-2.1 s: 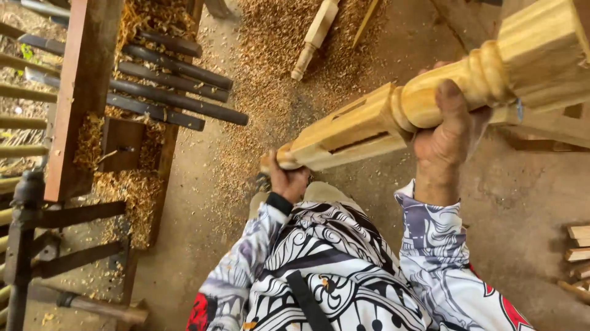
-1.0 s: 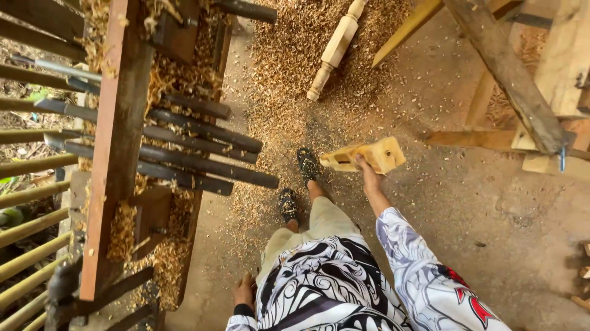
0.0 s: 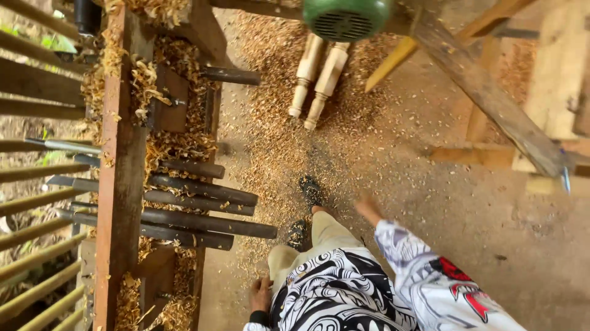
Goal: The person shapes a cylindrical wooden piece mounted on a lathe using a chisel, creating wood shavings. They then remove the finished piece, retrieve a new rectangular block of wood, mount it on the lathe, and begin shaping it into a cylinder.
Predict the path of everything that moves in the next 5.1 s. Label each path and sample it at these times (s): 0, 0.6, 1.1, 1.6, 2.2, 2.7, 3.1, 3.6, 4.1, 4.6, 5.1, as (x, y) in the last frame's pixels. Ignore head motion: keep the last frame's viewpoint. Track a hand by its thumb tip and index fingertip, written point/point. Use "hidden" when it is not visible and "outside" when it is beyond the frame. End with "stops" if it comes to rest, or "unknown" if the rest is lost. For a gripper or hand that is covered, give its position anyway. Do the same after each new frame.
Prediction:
reddish rectangular wood block with mortise slots: hidden outside outside outside outside outside outside outside (510, 320) (384, 312) outside
left hand: (267, 270)/(269, 273) (345, 214)/(335, 208) (368, 192)/(360, 185) (444, 250)/(437, 242) (448, 264)/(438, 252) (458, 309)/(454, 296) (446, 304)/(441, 292) outside (458, 323)/(450, 295) outside/(347, 310) outside
right hand: (351, 196)/(358, 189) (401, 249)/(400, 247) (371, 266)/(369, 262) (429, 313)/(428, 311) outside outside outside outside outside/(445, 328) (398, 328)/(402, 322) (374, 326)/(346, 312)

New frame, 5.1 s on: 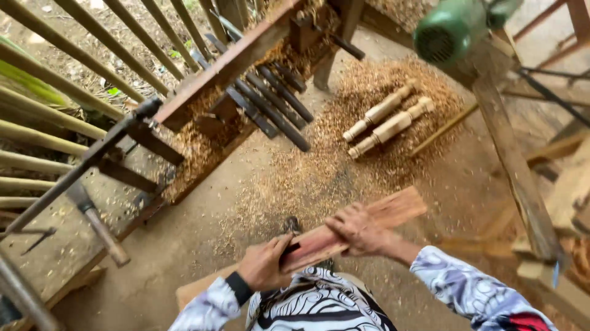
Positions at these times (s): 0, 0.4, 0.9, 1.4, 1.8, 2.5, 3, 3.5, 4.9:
reddish rectangular wood block with mortise slots: (313, 246) (260, 172) (165, 72) (187, 92) (201, 102) (205, 99) (205, 99) (215, 101) (167, 90)
left hand: (286, 274)/(287, 234) (211, 233)/(184, 196) (130, 143)/(93, 107) (139, 148)/(119, 127) (167, 163)/(146, 144) (175, 160)/(148, 142) (171, 160)/(145, 142) (169, 161)/(147, 139) (176, 154)/(146, 137)
right hand: (339, 253)/(324, 218) (298, 170)/(280, 142) (197, 64)/(173, 36) (199, 68)/(181, 64) (201, 82)/(191, 81) (204, 84)/(195, 80) (203, 84)/(193, 81) (231, 22)/(222, 6) (182, 129)/(151, 124)

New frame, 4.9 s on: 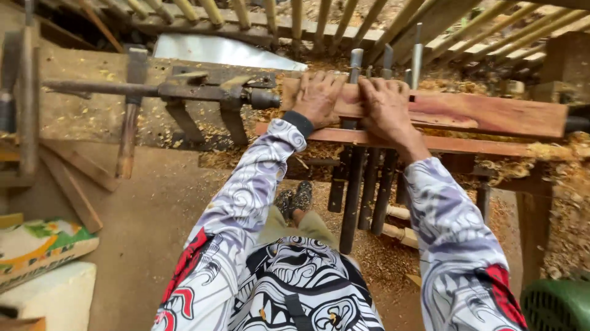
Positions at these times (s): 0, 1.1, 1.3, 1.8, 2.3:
reddish rectangular wood block with mortise slots: (424, 108) (462, 131) (462, 127) (460, 131) (451, 126)
metal tailstock screw with crank handle: (124, 89) (124, 89) (124, 89) (124, 89) (190, 115)
left hand: (334, 117)/(342, 76) (333, 118)/(335, 99) (329, 123)/(331, 97) (333, 133)/(331, 98) (104, 105)/(108, 104)
right hand: (369, 118)/(362, 79) (460, 138)/(470, 124) (414, 133)/(429, 116) (358, 137)/(359, 100) (356, 149)/(363, 104)

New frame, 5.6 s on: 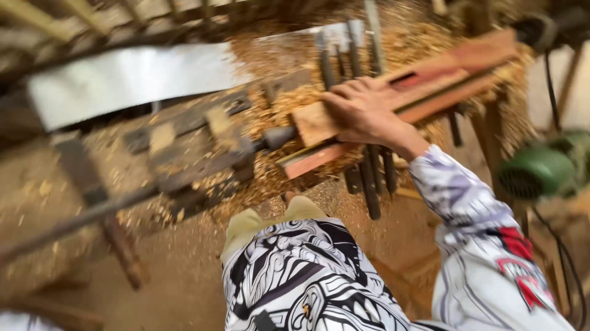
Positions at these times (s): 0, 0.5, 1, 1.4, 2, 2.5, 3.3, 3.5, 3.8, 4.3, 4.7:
reddish rectangular wood block with mortise slots: (406, 85) (402, 87) (418, 92) stops
metal tailstock screw with crank handle: hidden hidden (124, 231) (141, 222) (128, 254) (130, 255) (136, 264) (156, 237) (194, 264) stops
right hand: (345, 138)/(324, 92) (340, 148)/(332, 106) (303, 285)/(286, 265) (271, 304)/(256, 284) (129, 229)/(121, 220) (125, 227)/(127, 214) (128, 235)/(129, 233) (190, 266)/(184, 258) (390, 198)/(394, 191) (388, 188)/(394, 175) (435, 177)/(440, 170)

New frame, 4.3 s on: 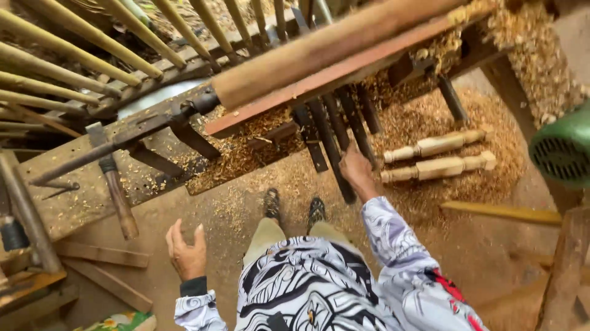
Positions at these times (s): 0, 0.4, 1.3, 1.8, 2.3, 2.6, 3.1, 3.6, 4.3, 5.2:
long dark-handled turning chisel: (451, 98) (451, 98) (447, 144) (393, 198) (347, 206) (343, 200) (338, 199) (335, 198) (334, 194) (335, 190)
left hand: (197, 226)/(176, 220) (272, 201)/(262, 188) (292, 149)/(284, 134) (365, 148)/(377, 144) (313, 112)/(319, 114) (310, 110)/(314, 109) (309, 107)/(313, 106) (307, 107)/(312, 108) (306, 101)/(309, 98) (306, 99)/(310, 98)
right hand: (344, 155)/(355, 144) (393, 137)/(404, 132) (441, 204)/(448, 214) (395, 273)/(403, 271) (387, 295)/(380, 275) (380, 296)/(378, 272) (371, 298)/(369, 272) (369, 297)/(366, 270) (369, 297)/(368, 273) (372, 297)/(370, 273)

